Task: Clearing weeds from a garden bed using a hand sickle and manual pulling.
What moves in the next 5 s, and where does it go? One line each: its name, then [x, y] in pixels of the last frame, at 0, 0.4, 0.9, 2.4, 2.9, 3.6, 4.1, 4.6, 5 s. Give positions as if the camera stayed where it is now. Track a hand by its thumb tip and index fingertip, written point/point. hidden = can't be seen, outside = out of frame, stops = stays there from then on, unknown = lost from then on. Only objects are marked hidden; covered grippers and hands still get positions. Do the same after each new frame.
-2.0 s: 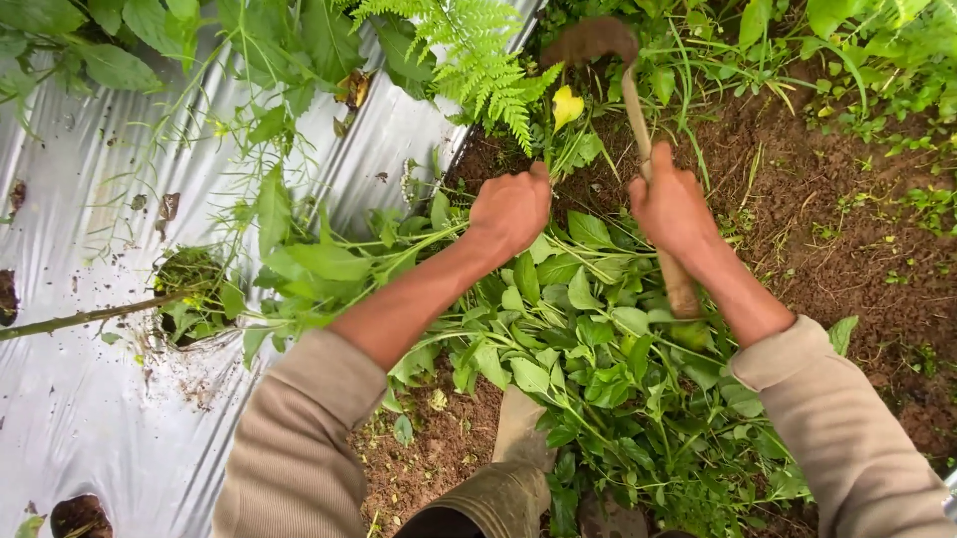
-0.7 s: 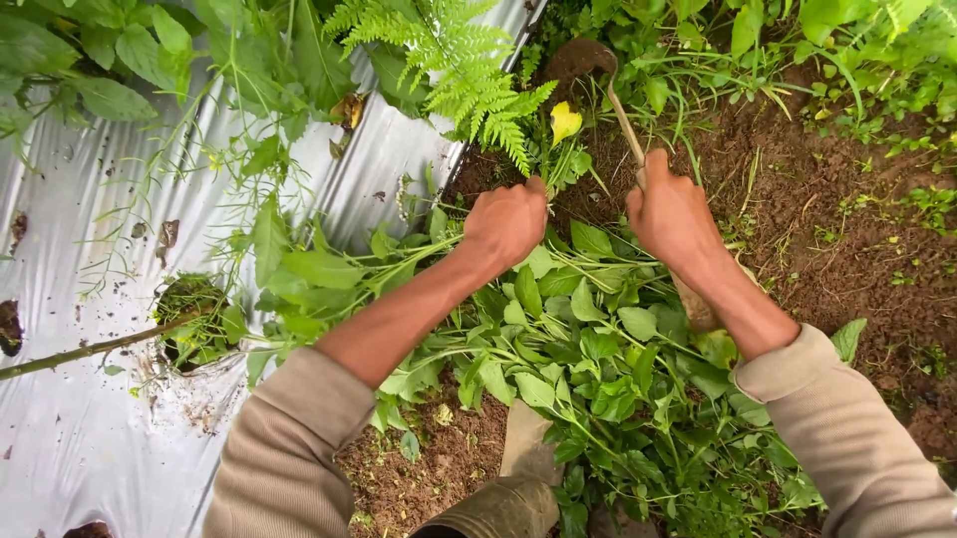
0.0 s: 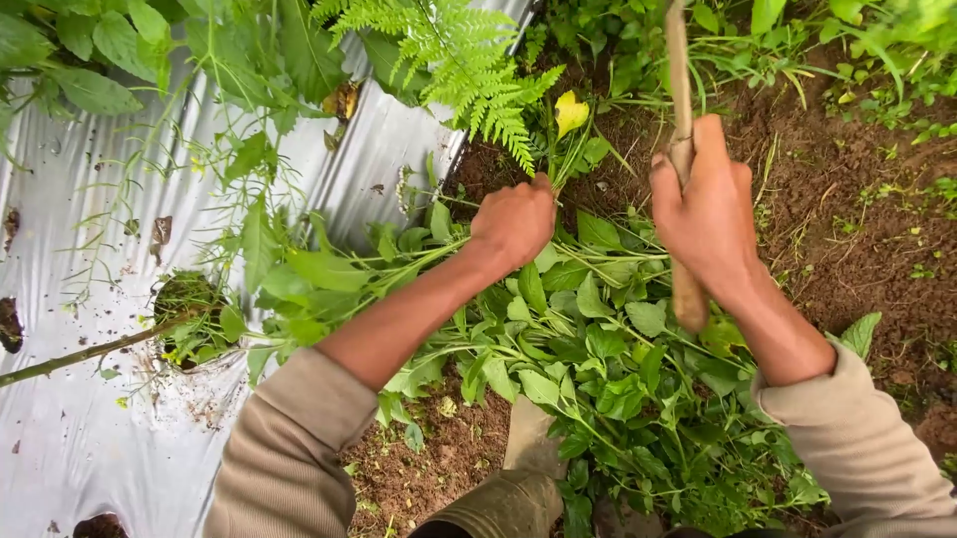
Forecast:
sickle with wooden handle: [682, 112] [689, 106] [713, 103] [733, 194] [702, 176] [714, 181] [698, 162] [727, 135] [740, 150]
handful of long leafy weed stems: [416, 263] [420, 264] [429, 258] [387, 261] [387, 262] [386, 259] [388, 256] [391, 259] [398, 263]
left hand: [547, 211]/[539, 196] [559, 214]/[549, 198] [565, 221]/[562, 204] [478, 224]/[498, 201] [508, 204]/[499, 195] [505, 194]/[493, 192] [509, 198]/[498, 194] [517, 212]/[504, 208] [521, 220]/[510, 219]
right hand: [674, 169]/[668, 147] [669, 166]/[664, 153] [680, 168]/[679, 142] [727, 257]/[730, 267] [694, 227]/[690, 216] [707, 232]/[706, 220] [691, 215]/[693, 197] [698, 180]/[694, 166] [707, 192]/[704, 177]

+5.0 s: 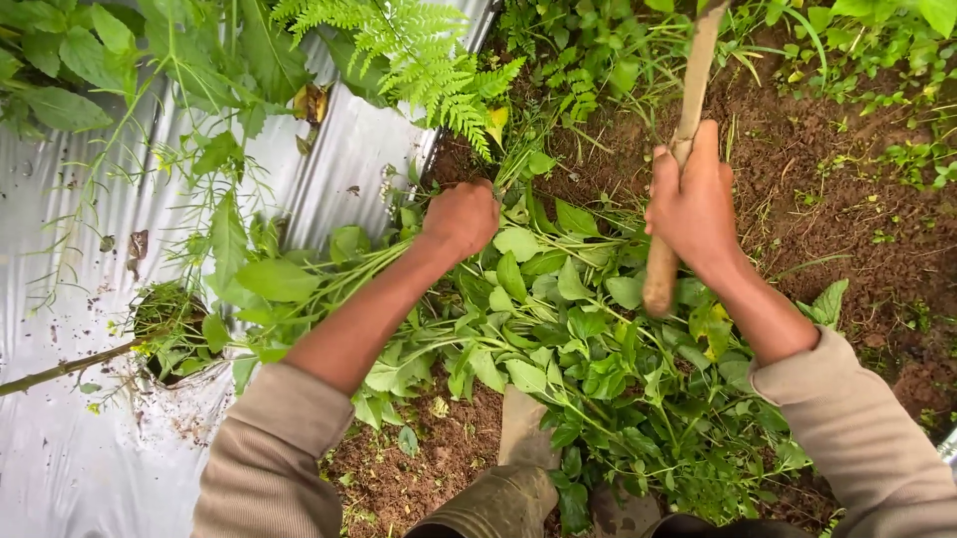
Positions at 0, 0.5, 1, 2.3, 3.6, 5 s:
sickle with wooden handle: [689, 120] [668, 123] [636, 156] [708, 126] [656, 134] [651, 220]
handful of long leafy weed stems: [374, 260] [373, 260] [375, 253] [372, 253] [378, 260] [394, 278]
left hand: [492, 209]/[483, 210] [492, 213]/[484, 216] [498, 212]/[491, 219] [492, 200]/[480, 231] [501, 226]/[488, 239] [494, 280]/[504, 279]
right hand: [663, 162]/[659, 148] [646, 175]/[644, 164] [640, 210]/[635, 202] [678, 166]/[675, 160] [638, 194]/[634, 185] [661, 250]/[659, 256]

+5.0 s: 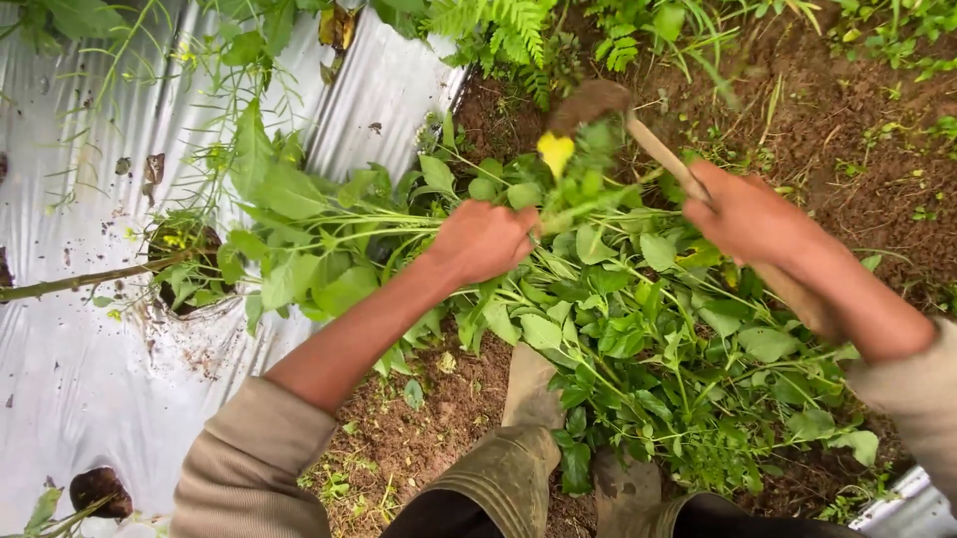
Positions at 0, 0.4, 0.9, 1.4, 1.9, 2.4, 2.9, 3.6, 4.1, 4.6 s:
sickle with wooden handle: [685, 176] [886, 272] [847, 259] [825, 302] [759, 291] [801, 247] [865, 205] [817, 234] [800, 238] [785, 240]
handful of long leafy weed stems: [411, 224] [460, 200] [538, 188] [523, 205] [522, 202] [504, 204] hidden hidden hidden hidden
left hand: [514, 233]/[524, 233] [569, 222]/[559, 196] [688, 262]/[694, 208] [657, 294]/[677, 254] [653, 288]/[671, 253] [648, 286]/[642, 237] [625, 171]/[642, 118] [518, 48]/[516, 14] [512, 65]/[492, 71] [617, 146]/[604, 161]
right hand: [693, 209]/[690, 216] [901, 332]/[909, 322] [822, 267]/[810, 273] [831, 347]/[821, 353] [747, 314]/[740, 307] [801, 294]/[804, 297] [828, 248]/[831, 245] [790, 278]/[790, 276] [774, 280]/[776, 274] [767, 280]/[764, 273]

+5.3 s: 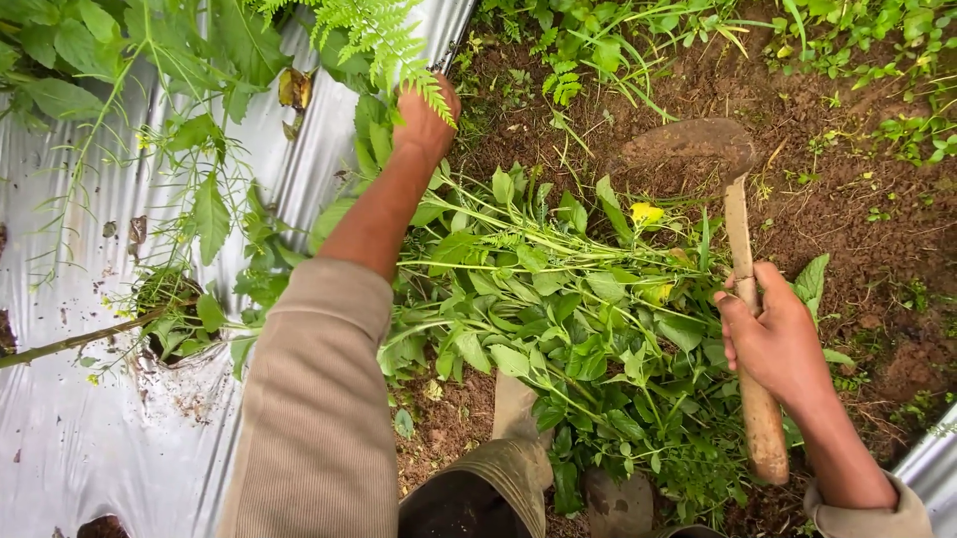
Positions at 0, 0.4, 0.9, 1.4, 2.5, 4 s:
sickle with wooden handle: [740, 262] [761, 237] [730, 203] [702, 211] [722, 357] [701, 382]
large bundle of cut leafy weeds: [546, 302] [546, 302] [546, 302] [546, 302] [524, 301] [523, 307]
small weed tuft: [446, 87] [590, 174] hidden hidden hidden hidden
left hand: [411, 136]/[410, 140] [552, 183]/[563, 194] [625, 278]/[606, 216] [586, 213]/[560, 185] [560, 359]/[488, 327] [562, 355]/[536, 369]
right hand: [726, 301]/[725, 296] [743, 280]/[741, 275] [709, 248]/[710, 244] [688, 254]/[695, 247] [719, 392]/[724, 362] [691, 422]/[696, 405]

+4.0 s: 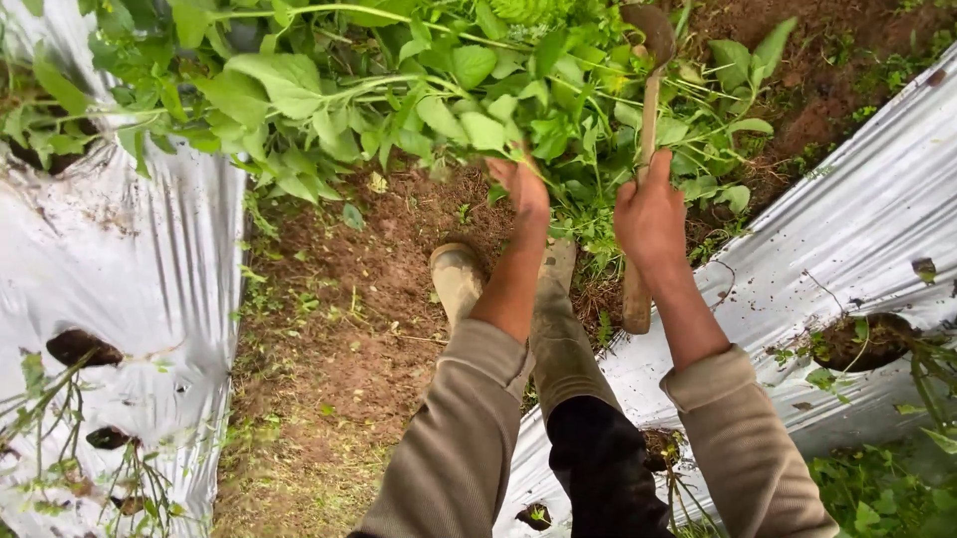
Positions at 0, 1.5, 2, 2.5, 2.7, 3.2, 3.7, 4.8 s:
sickle with wooden handle: [648, 149] [634, 297] [449, 494] outside outside outside outside outside
large bundle of cut leafy weeds: [471, 82] [445, 148] [409, 306] [328, 428] [301, 476] outside outside outside
left hand: [513, 134]/[485, 153] [530, 221]/[514, 243] [453, 351]/[478, 315] [356, 476]/[386, 421] [310, 535]/[342, 466] outside outside outside
right hand: [633, 187]/[639, 172] [607, 335]/[620, 300] outside/[465, 470] outside outside outside outside outside

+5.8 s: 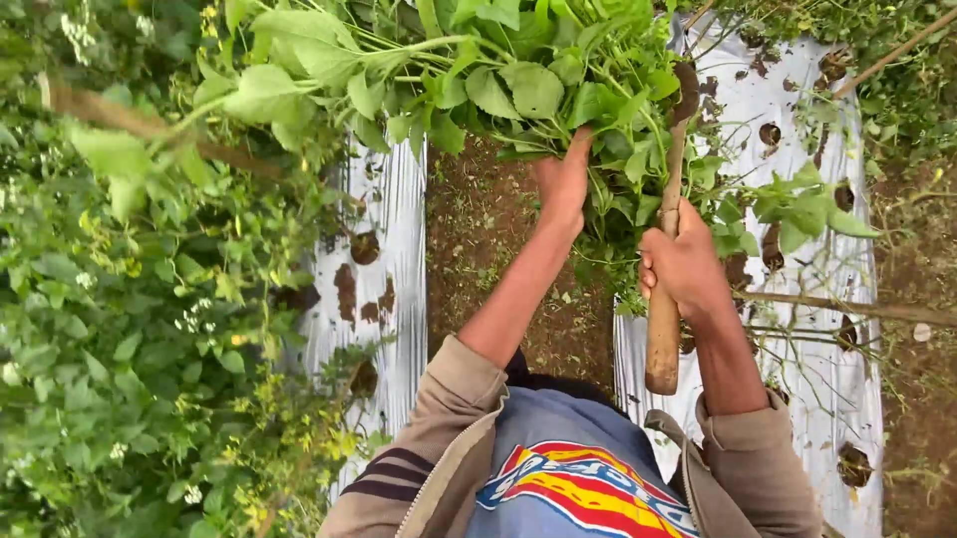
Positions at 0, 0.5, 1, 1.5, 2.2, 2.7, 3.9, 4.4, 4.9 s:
sickle with wooden handle: [671, 202] [663, 82] [645, 85] [695, 83] outside outside hidden hidden [515, 305]
large bundle of cut leafy weeds: [501, 78] outside outside outside outside outside [877, 10] stops
left hand: [594, 130]/[559, 158] outside/[582, 39] outside outside outside outside outside [602, 60]/[593, 72] [549, 116]/[550, 113]
right hand: [649, 243]/[654, 203] [638, 104]/[648, 85] [622, 92]/[643, 84] [674, 85]/[691, 76] outside outside unknown

